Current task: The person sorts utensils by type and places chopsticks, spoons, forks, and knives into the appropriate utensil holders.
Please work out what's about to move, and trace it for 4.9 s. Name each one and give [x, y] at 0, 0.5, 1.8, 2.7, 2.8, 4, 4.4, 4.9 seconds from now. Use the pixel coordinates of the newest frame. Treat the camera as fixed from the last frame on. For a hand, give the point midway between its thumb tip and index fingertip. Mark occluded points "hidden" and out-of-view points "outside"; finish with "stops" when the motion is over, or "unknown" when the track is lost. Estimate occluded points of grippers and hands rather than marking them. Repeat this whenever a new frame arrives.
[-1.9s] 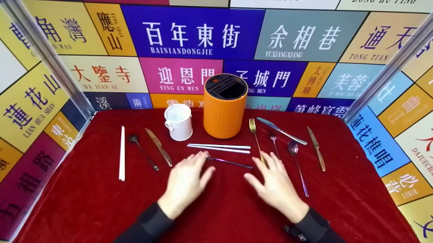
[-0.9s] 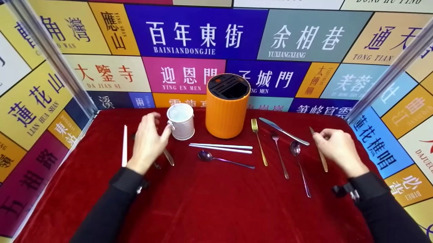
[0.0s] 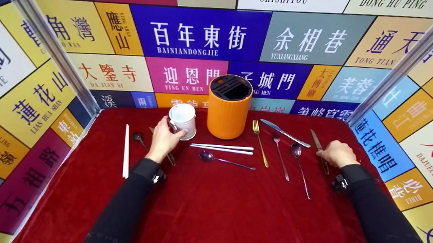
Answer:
gold table knife: [319, 151] [321, 152] [286, 88] [196, 82] [191, 86] [177, 106] [179, 108] [173, 110]
right hand: [326, 153] [327, 153] [283, 96] [200, 90] [195, 91] [184, 112] [185, 114] [188, 116]

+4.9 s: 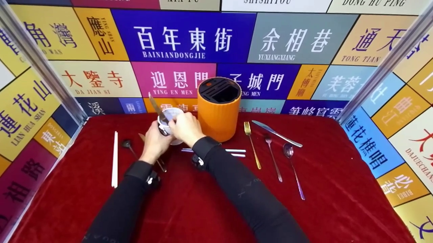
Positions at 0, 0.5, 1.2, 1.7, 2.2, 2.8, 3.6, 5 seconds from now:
right hand: [177, 121] [176, 118] [203, 118] [250, 130] [274, 124] [284, 131] [284, 133] [288, 128]

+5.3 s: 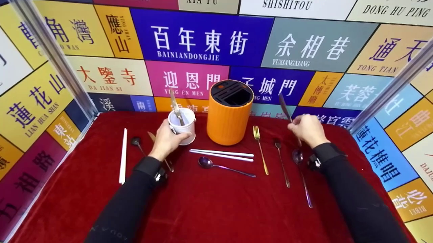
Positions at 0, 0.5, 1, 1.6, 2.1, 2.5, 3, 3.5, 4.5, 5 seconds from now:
silver table knife: [291, 122] [280, 97] [240, 91] [197, 90] [193, 91] [190, 98] [188, 107] [184, 111] [177, 114] [167, 118]
right hand: [295, 122] [281, 104] [243, 101] [202, 97] [197, 97] [195, 100] [193, 109] [192, 115] [188, 118] [189, 120]

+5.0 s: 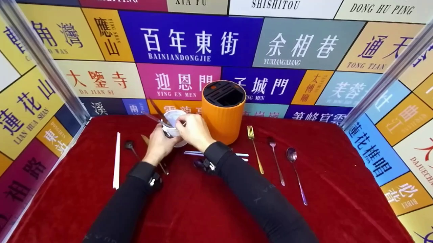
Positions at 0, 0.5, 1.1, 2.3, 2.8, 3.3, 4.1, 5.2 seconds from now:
iridescent long spoon: [297, 175] [297, 175] [297, 175] [297, 175] [297, 175] [297, 175] [295, 177] [294, 162]
left hand: [179, 128] [179, 127] [176, 137] [216, 105] [220, 106] stops
right hand: [182, 122] [189, 118] [209, 121] [244, 147] [252, 156] [269, 146] [299, 168] [295, 152]

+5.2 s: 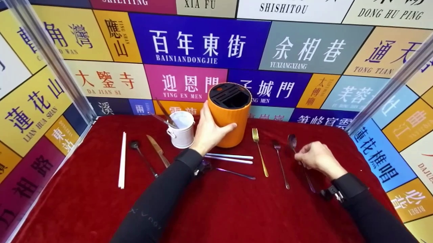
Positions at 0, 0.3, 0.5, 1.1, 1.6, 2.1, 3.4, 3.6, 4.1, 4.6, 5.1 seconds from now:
iridescent long spoon: [302, 165] [293, 139] [280, 117] [263, 65] [244, 62] [236, 67] [237, 86] [235, 87] stops
right hand: [300, 156] [291, 133] [281, 112] [267, 60] [251, 54] [241, 58] [240, 83] [242, 83] [248, 83] [242, 113] [230, 146]

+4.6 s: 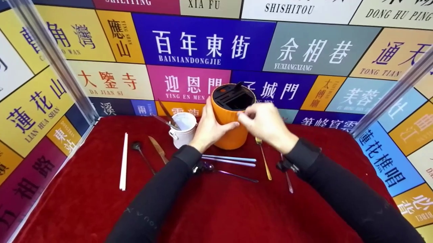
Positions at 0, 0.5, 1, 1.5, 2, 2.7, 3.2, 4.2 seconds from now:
iridescent long spoon: [229, 173] [229, 173] [229, 173] [229, 173] [232, 171] [250, 164] [257, 139] [245, 71]
right hand: [245, 115] [233, 149] [231, 168] [230, 171] [232, 169] [247, 161] [251, 135] [251, 65]

